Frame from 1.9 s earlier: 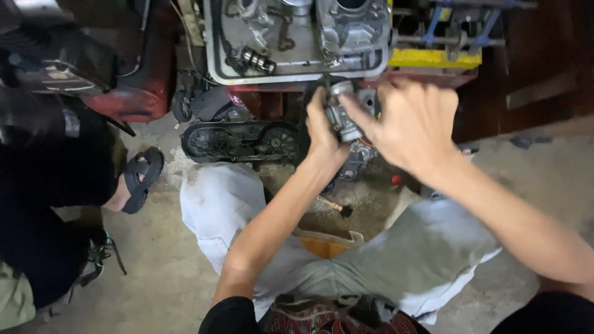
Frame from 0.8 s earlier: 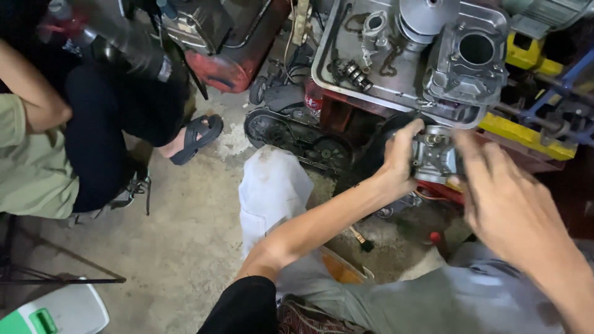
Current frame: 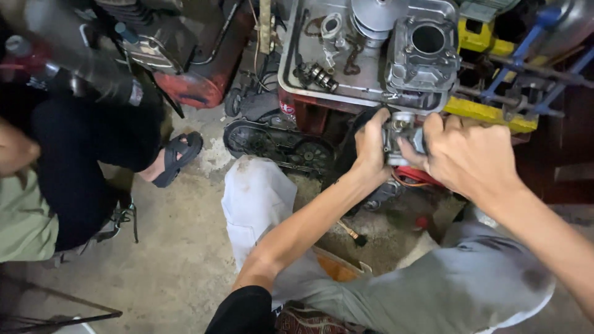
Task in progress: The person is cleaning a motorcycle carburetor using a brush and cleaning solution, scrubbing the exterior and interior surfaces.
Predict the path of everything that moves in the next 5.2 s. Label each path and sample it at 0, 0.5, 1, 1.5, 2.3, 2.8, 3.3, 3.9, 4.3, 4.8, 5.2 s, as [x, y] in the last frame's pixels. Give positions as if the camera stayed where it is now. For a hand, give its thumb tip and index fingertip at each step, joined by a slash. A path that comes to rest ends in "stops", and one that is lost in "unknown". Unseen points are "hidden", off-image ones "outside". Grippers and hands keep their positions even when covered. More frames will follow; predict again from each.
silver metal carburetor: [405, 139] [401, 138] [395, 146] [400, 132] [390, 112] [392, 125] [406, 132] [402, 122] [401, 97] [406, 105] [398, 102]
wooden paintbrush with red tip: [348, 230] [348, 230] [348, 230] [348, 230] [348, 230] [348, 230] [351, 230] [470, 209] outside outside outside
left hand: [382, 115]/[394, 123] [378, 119]/[396, 121] [372, 122]/[389, 122] [366, 117]/[385, 116] [371, 97]/[390, 93] [363, 104]/[382, 102] [378, 111]/[393, 100] [382, 105]/[387, 105] [381, 110]/[384, 92] [405, 131]/[377, 70] [368, 94]/[388, 92]
right hand: [404, 134]/[449, 133] [405, 143]/[446, 119] [414, 137]/[451, 130] [438, 120]/[453, 127] [454, 197]/[461, 190] [351, 233]/[356, 225] [356, 234]/[361, 229] [433, 235]/[429, 230] [530, 119]/[588, 115] [477, 149]/[477, 150] [480, 152]/[484, 149]

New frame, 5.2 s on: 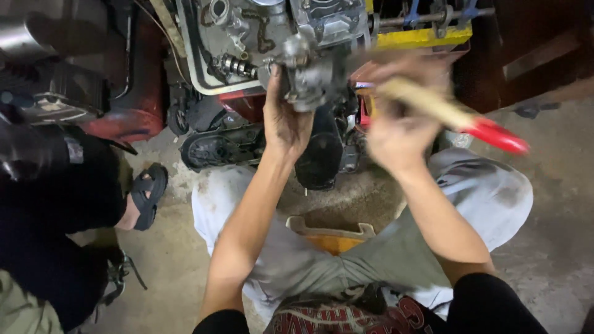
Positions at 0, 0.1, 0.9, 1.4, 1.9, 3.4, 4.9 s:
silver metal carburetor: [306, 74] [298, 85] [292, 92] [298, 102] [322, 106] [321, 99] [335, 107]
wooden paintbrush with red tip: [429, 102] [380, 147] [355, 160] [414, 125] [450, 74] [395, 66] [438, 73]
left hand: [273, 78]/[295, 67] [266, 77]/[297, 68] [266, 74]/[313, 72] [272, 76]/[312, 75] [296, 96]/[316, 91] [353, 111]/[311, 74] [339, 112]/[317, 82]
right hand: [375, 99]/[372, 97] [356, 126]/[337, 124] [326, 133]/[320, 137] [346, 132]/[346, 125] [381, 87]/[390, 74] [375, 96]/[366, 70] [383, 77]/[397, 59]

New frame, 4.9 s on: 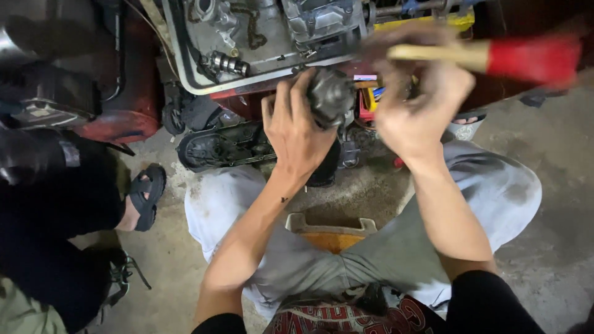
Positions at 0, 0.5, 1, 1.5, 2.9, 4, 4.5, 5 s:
silver metal carburetor: [329, 96] [311, 90] [319, 122] [319, 120] [309, 104] [290, 101] [280, 99] [271, 84]
wooden paintbrush with red tip: [441, 56] [445, 33] [452, 43] [426, 70] [406, 125] [354, 201] stops
left hand: [334, 101]/[309, 69] [340, 115]/[305, 63] [288, 102]/[306, 96] [290, 96]/[325, 83] [273, 85]/[307, 83] [254, 78]/[282, 78] [273, 102]/[269, 84] [280, 83]/[243, 64]
right hand: [380, 62]/[395, 40] [395, 57]/[420, 25] [384, 71]/[395, 40] [379, 93]/[397, 69] [356, 119]/[367, 109] [363, 178]/[368, 177] [288, 132]/[319, 118] [273, 92]/[301, 76]

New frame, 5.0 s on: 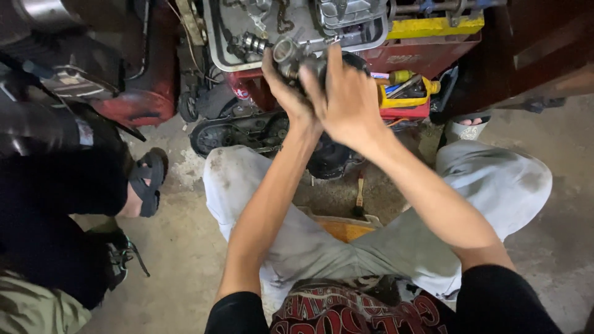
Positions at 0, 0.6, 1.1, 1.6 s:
silver metal carburetor: [299, 65] [302, 10] [294, 15] [288, 17]
left hand: [305, 66]/[270, 48] [268, 51]/[281, 46] [273, 44]/[286, 41] [282, 48]/[292, 50]
right hand: [304, 68]/[329, 57] [305, 3]/[315, 3] [302, 15]/outside [297, 41]/[304, 9]

